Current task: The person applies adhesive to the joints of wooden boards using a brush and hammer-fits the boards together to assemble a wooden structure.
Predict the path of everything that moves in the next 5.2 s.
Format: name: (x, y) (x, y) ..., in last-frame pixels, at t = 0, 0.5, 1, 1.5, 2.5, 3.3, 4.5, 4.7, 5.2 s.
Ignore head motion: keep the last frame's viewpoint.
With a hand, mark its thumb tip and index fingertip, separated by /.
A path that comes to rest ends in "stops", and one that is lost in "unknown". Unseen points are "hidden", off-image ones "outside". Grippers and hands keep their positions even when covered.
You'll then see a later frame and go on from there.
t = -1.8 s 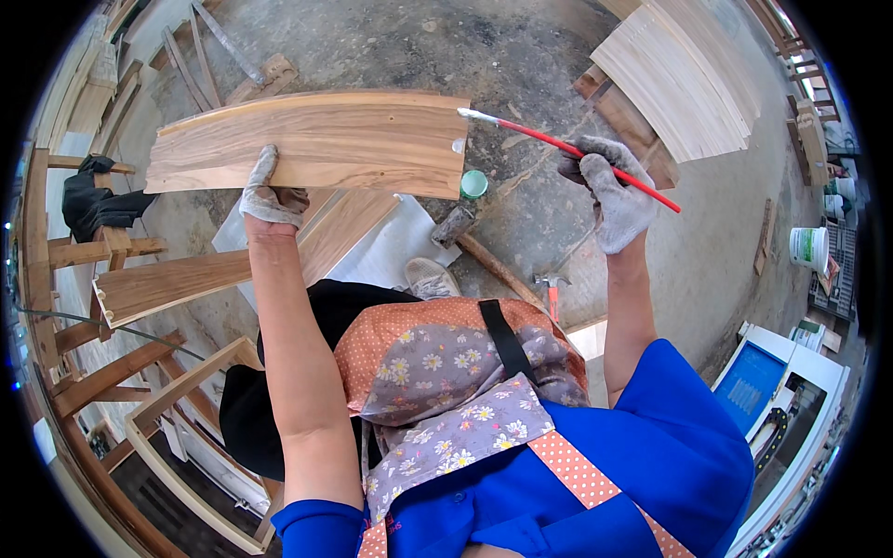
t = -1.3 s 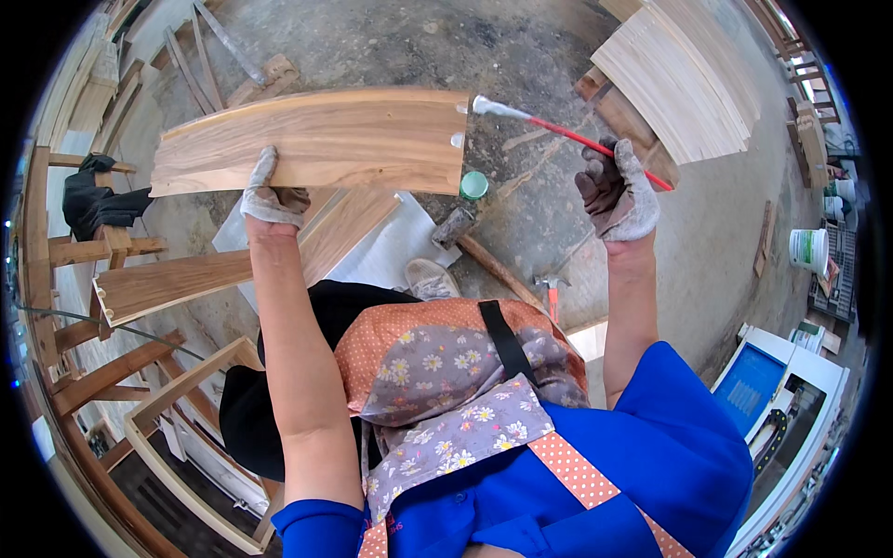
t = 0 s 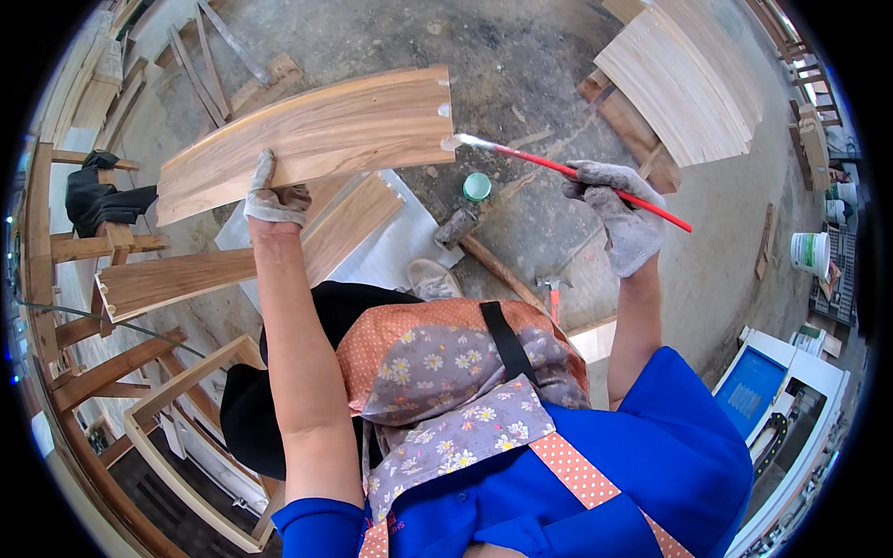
wooden board with notched ends: (310, 135) (251, 56) (374, 152) (311, 67) (291, 159) stops
red-handled glue brush: (575, 173) (660, 121) (474, 115) (495, 96) (530, 149) (532, 183) (511, 187) (518, 191) (540, 144)
left hand: (268, 150)/(268, 152) (299, 150)/(280, 137) (351, 169)/(355, 146) (371, 138)/(357, 128) (265, 157)/(265, 144) (265, 161)/(266, 149) stops
right hand: (600, 188)/(592, 170) (683, 155)/(670, 133) (474, 156)/(478, 127) (452, 112)/(463, 99) (588, 151)/(560, 141) (557, 171)/(539, 160) (508, 177)/(503, 183) (523, 183)/(515, 186) (590, 159)/(574, 158)

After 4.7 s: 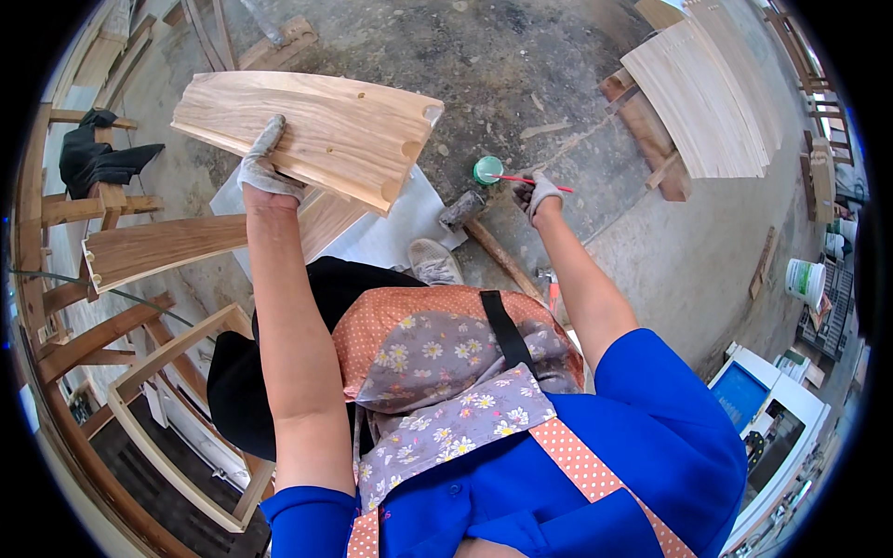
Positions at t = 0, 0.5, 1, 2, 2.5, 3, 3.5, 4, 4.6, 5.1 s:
wooden board with notched ends: (310, 133) (311, 126) (310, 128) (308, 128) (306, 127) (300, 130) (301, 130) (307, 131) (280, 112) (327, 84)
red-handled glue brush: (530, 181) (566, 139) (533, 150) (548, 173) (541, 188) (533, 208) (553, 184) (563, 146) (533, 177) (519, 186)
left hand: (281, 122)/(281, 114) (282, 120)/(283, 113) (281, 121)/(281, 115) (282, 122)/(282, 117) (280, 122)/(280, 120) (281, 122)/(279, 119) (281, 125)/(280, 120) (288, 124)/(285, 117) (290, 118)/(279, 108) (346, 120)/(336, 103)
right hand: (536, 173)/(528, 176) (614, 161)/(598, 158) (592, 152)/(564, 145) (579, 174)/(565, 157) (579, 191)/(560, 177) (552, 230)/(540, 206) (587, 207)/(575, 190) (587, 156)/(576, 139) (536, 171)/(534, 176) (538, 112)/(532, 95)

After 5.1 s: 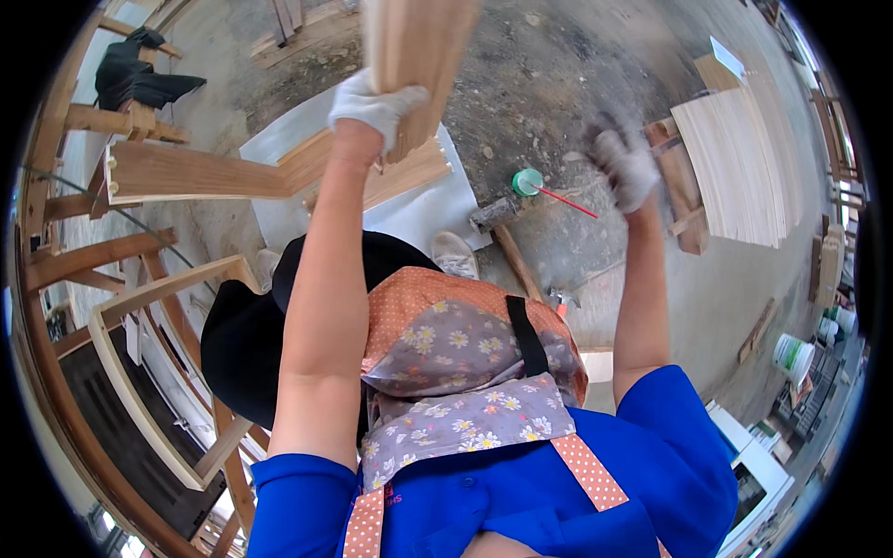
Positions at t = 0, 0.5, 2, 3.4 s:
wooden board with notched ends: (416, 56) (553, 39) hidden hidden
wooden-handled mallet: (509, 251) (509, 251) (509, 251) outside
left hand: (426, 95)/(418, 77) (390, 74)/(377, 53) (389, 4)/outside unknown
right hand: (602, 139)/(597, 122) (578, 80)/(567, 46) (392, 70)/(401, 62) outside

